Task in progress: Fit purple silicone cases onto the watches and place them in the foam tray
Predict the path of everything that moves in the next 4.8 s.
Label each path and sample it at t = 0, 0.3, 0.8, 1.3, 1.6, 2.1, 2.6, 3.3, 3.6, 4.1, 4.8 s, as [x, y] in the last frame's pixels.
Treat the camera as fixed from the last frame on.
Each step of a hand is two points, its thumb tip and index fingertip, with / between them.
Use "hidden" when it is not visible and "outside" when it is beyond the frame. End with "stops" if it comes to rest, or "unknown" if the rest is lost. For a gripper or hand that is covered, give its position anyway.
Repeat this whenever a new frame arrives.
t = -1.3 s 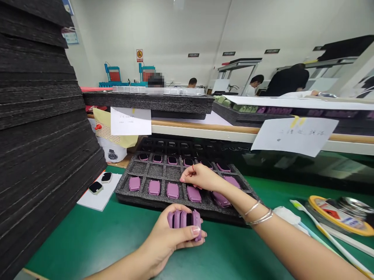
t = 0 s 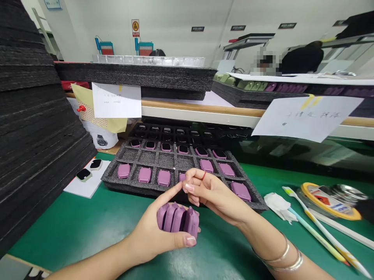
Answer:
stack of purple watches: [178, 219] [179, 221] [177, 218] [156, 191] [147, 178] [156, 189] [166, 206] stops
left hand: [197, 242]/[182, 183] [199, 246]/[180, 181] [198, 239]/[180, 181] [168, 194]/[161, 167] [149, 172]/[149, 160] [163, 186]/[161, 177] [174, 206]/[175, 180] [191, 222]/[173, 186] [188, 221]/[169, 190] [188, 222]/[169, 195] [190, 220]/[171, 195]
right hand: [185, 186]/[188, 184] [186, 181]/[190, 181] [187, 179]/[189, 179] [186, 184]/[179, 184] [187, 223]/[177, 224] [197, 203]/[189, 201] [190, 187]/[186, 189] [194, 202]/[194, 207] [189, 206]/[187, 210] [190, 209]/[187, 210] [179, 205]/[174, 198]

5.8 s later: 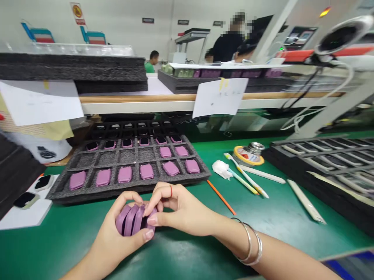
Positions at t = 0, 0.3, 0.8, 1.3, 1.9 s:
stack of purple watches: [135, 219] [160, 228] [162, 218] [159, 225] [156, 227]
orange plastic pry stick: [221, 197] [221, 197] [221, 197] [232, 195] [166, 212]
left hand: [154, 227]/[140, 203] [178, 249]/[165, 219] [181, 234]/[171, 205] [171, 253]/[168, 222] [167, 258]/[170, 228]
right hand: [144, 224]/[145, 215] [171, 230]/[166, 213] [227, 196]/[231, 201] [233, 196]/[245, 201] [161, 210]/[166, 222]

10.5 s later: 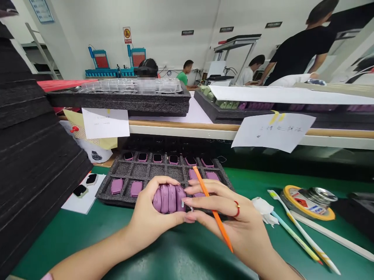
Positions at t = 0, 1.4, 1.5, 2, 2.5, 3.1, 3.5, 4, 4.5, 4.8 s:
stack of purple watches: [169, 198] [169, 199] [166, 197] [173, 203] [167, 196] [166, 195] [166, 194] [168, 197] [163, 191] [165, 193]
orange plastic pry stick: [213, 208] [196, 193] [219, 187] [231, 200] [248, 218] stops
left hand: [191, 215]/[176, 187] [189, 217]/[174, 186] [187, 216]/[172, 185] [190, 218]/[179, 191] [176, 200]/[173, 184] [184, 210]/[172, 183] [180, 202]/[171, 180] [173, 197]/[172, 184] [179, 204]/[167, 180] [181, 210]/[171, 184]
right hand: [187, 212]/[184, 204] [185, 199]/[176, 173] [206, 189]/[195, 170] [225, 202]/[224, 207] [183, 192]/[188, 214] [185, 199]/[180, 193] [189, 199]/[185, 195] [181, 195]/[182, 205] [187, 195]/[185, 198] [183, 198]/[179, 193]

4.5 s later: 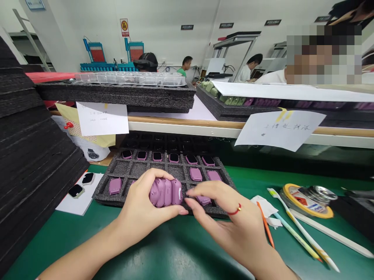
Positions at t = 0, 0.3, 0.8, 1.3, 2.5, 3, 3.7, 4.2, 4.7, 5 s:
stack of purple watches: [166, 193] [167, 195] [168, 195] [170, 199] [189, 241] [189, 242] [190, 245] [189, 246] [190, 240] [187, 239]
orange plastic pry stick: [265, 225] [265, 225] [265, 225] [265, 225] [256, 221] [202, 229] [204, 229] [204, 231] [263, 218] [271, 220]
left hand: [183, 206]/[170, 181] [186, 213]/[174, 185] [181, 204]/[172, 182] [175, 199]/[174, 184] [198, 267]/[202, 241] [198, 271]/[202, 255] [198, 274]/[205, 256] [197, 274]/[204, 257] [199, 269]/[204, 241] [200, 272]/[199, 242]
right hand: [193, 198]/[191, 201] [188, 201]/[185, 196] [196, 197]/[195, 197] [190, 200]/[189, 212] [248, 228]/[247, 203] [192, 229]/[196, 239] [191, 228]/[198, 238] [191, 225]/[199, 240] [263, 222]/[267, 228] [201, 259]/[192, 256]

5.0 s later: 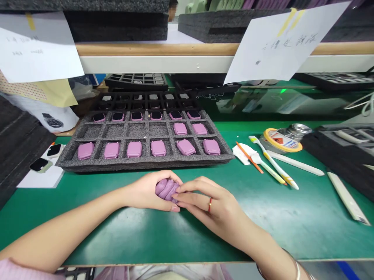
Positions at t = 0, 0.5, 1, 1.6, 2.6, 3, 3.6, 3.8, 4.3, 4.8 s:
stack of purple watches: [168, 190] [171, 187] [172, 188] [172, 187] [168, 189] [162, 189] [141, 180] [146, 182] [146, 183] [151, 189]
left hand: [180, 214]/[181, 190] [186, 204]/[178, 177] [186, 202]/[177, 181] [185, 202]/[176, 180] [183, 203]/[176, 179] [181, 205]/[171, 175] [178, 201]/[155, 149] [182, 203]/[163, 154] [178, 199]/[163, 154] [180, 205]/[161, 167]
right hand: [181, 203]/[171, 202] [198, 186]/[196, 185] [186, 189]/[190, 193] [188, 194]/[185, 192] [190, 201]/[183, 191] [167, 196]/[157, 169] [145, 213]/[112, 135] [130, 209]/[126, 122] [137, 197]/[130, 121] [174, 140]/[144, 132]

